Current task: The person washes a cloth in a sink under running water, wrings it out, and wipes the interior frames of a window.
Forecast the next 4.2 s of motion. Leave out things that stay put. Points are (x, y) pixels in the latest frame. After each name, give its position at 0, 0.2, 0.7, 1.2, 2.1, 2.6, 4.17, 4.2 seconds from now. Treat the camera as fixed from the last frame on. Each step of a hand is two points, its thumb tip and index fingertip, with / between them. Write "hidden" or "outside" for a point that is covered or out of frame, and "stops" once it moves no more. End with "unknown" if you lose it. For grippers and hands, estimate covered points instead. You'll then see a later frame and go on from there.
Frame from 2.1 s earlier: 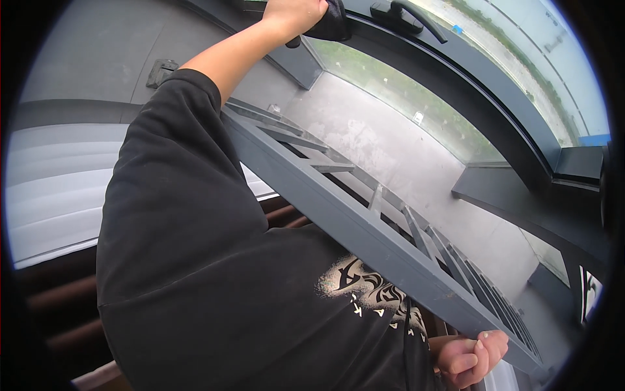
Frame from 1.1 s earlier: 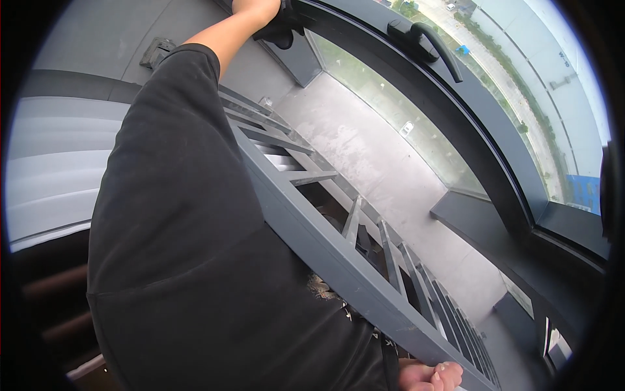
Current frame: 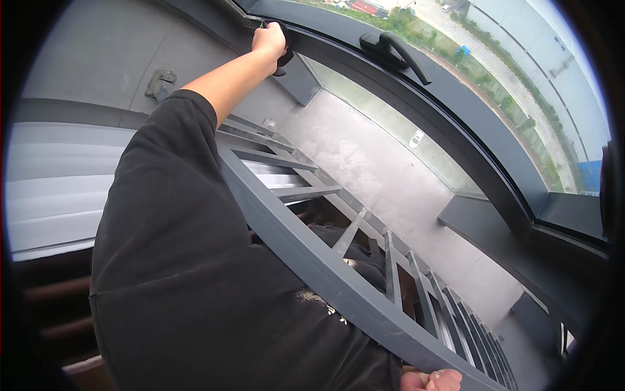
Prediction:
green and black cloth: (283, 53) (286, 49) (270, 46) (265, 49) (355, 80) (338, 52) (374, 31) (381, 32)
left hand: (272, 24)/(278, 35) (274, 23)/(274, 32) (256, 16)/(258, 26) (245, 13)/(244, 22) (345, 43)/(340, 57) (305, 15)/(317, 21) (379, 23)/(356, 3) (382, 25)/(360, 5)
right hand: outside/(428, 383) outside/(429, 383) outside/(424, 383) outside/(426, 380) outside outside outside outside

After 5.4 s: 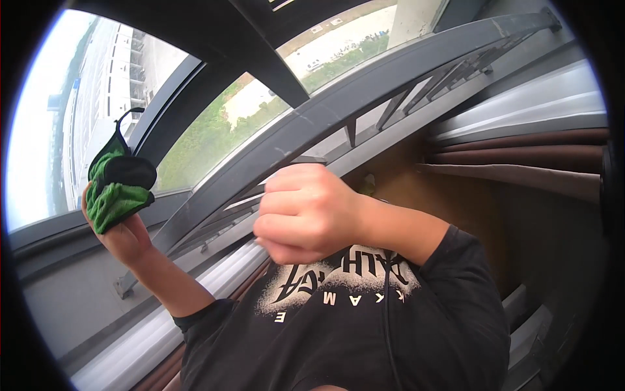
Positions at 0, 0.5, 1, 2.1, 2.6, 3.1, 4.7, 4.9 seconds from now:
green and black cloth: (119, 186) (110, 165) (116, 164) (158, 132) (205, 137) (170, 124) (396, 193) (474, 206)
left hand: (104, 202)/(92, 183) (104, 177)/(104, 182) (111, 168)/(120, 170) (147, 140)/(142, 144) (194, 143)/(186, 137) (167, 134)/(156, 129) (403, 191)/(421, 153) (476, 202)/(492, 180)
right hand: (272, 231)/(278, 226) (419, 197)/(412, 201) (414, 190)/(406, 189) (340, 144)/(335, 130) (336, 135)/(328, 122) (331, 131)/(315, 120) (452, 293)/(450, 293) (473, 313)/(473, 313)

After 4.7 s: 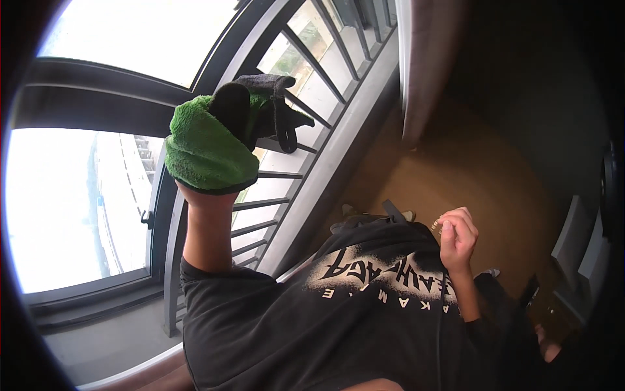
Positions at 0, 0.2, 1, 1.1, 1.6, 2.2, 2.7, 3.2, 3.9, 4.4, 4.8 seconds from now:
green and black cloth: (223, 135) (341, 104) (568, 127) (580, 138) hidden (594, 224) (584, 232) (587, 230) (588, 238) (598, 249) (588, 235)
left hand: (243, 133)/(202, 104) (304, 95)/(325, 71) (573, 125)/(574, 128) (582, 132)/(583, 135) unknown
right hand: (446, 220)/(445, 222) (503, 233)/(502, 234) unknown

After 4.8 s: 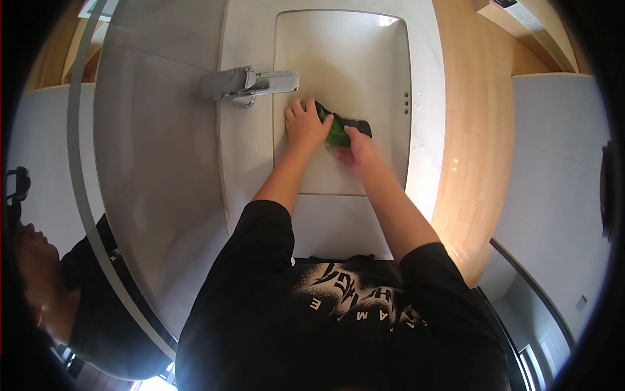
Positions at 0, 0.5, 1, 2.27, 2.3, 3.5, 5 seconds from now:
green and black cloth: (342, 130) (365, 138) (340, 127) (359, 124) (359, 124) (367, 133) (388, 171)
left hand: (326, 115)/(313, 102) (371, 154)/(369, 151) (329, 98)/(321, 97) (347, 116)/(343, 103) (352, 119)/(348, 108) (382, 140)/(373, 144) (306, 120)/(298, 110)
right hand: (346, 126)/(348, 131) (367, 108)/(357, 113) (360, 115)/(353, 125) (378, 119)/(358, 113) (379, 119)/(358, 114) (377, 131)/(362, 133) (388, 159)/(385, 150)

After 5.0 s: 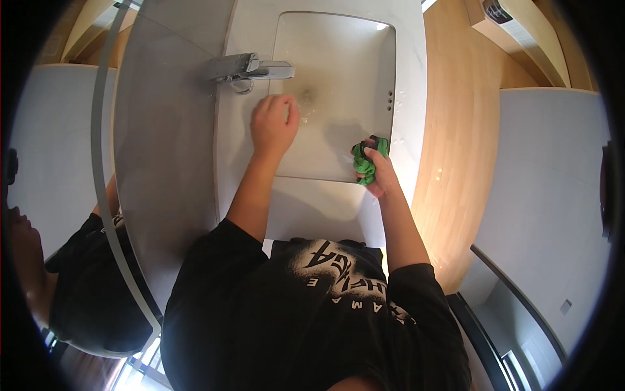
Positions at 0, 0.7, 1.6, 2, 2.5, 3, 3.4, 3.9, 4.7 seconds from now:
green and black cloth: (367, 159) (351, 151) (309, 99) (317, 107) (330, 112) (316, 115) (327, 125) (311, 118) hidden
chrome faucet lever: (231, 66) (221, 68) (238, 101) stops
left hand: (294, 106)/(288, 97) (253, 47)/(236, 60) (248, 97)/(235, 95) (301, 99)/(306, 98) (316, 101)/(319, 88) (301, 92)/(292, 80) (337, 125)/(326, 114) (300, 100)/(313, 94) (317, 112)/(318, 101)
right hand: (368, 147)/(365, 140) (349, 133)/(350, 138) (311, 91)/(307, 87) (325, 83)/(315, 92) (346, 102)/(329, 99) (344, 114)/(328, 115) (328, 98)/(318, 109) (318, 94)/(313, 78) (324, 100)/(313, 111)

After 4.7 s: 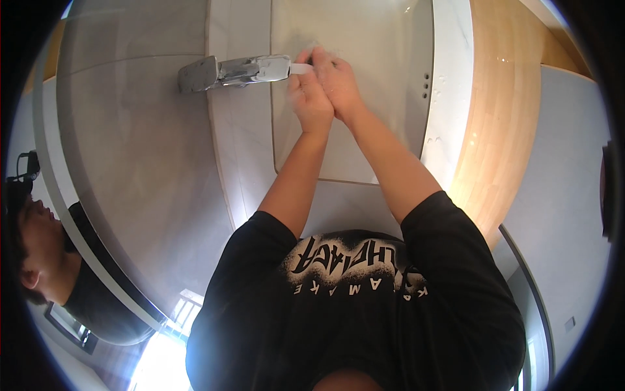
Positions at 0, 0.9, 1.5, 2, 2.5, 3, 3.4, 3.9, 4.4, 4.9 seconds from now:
green and black cloth: hidden (372, 97) (324, 71) (348, 91) (358, 83) (366, 86) (341, 113) (352, 80) (371, 94) (349, 81)
left hand: (308, 64)/(312, 50) (340, 95)/(327, 75) (324, 92)/(319, 91) (332, 97)/(331, 81) (349, 70)/(335, 53) (361, 83)/(352, 85) (337, 78)/(328, 82) (353, 82)/(336, 62) (387, 96)/(370, 92) (349, 64)/(328, 58)
right hand: (319, 49)/(308, 63) (385, 75)/(375, 79) (343, 80)/(348, 59) (364, 91)/(373, 87) (367, 103)/(378, 90) (374, 78)/(355, 82) (339, 81)/(330, 92) (366, 95)/(378, 88) (371, 77)/(360, 85) (364, 91)/(356, 97)

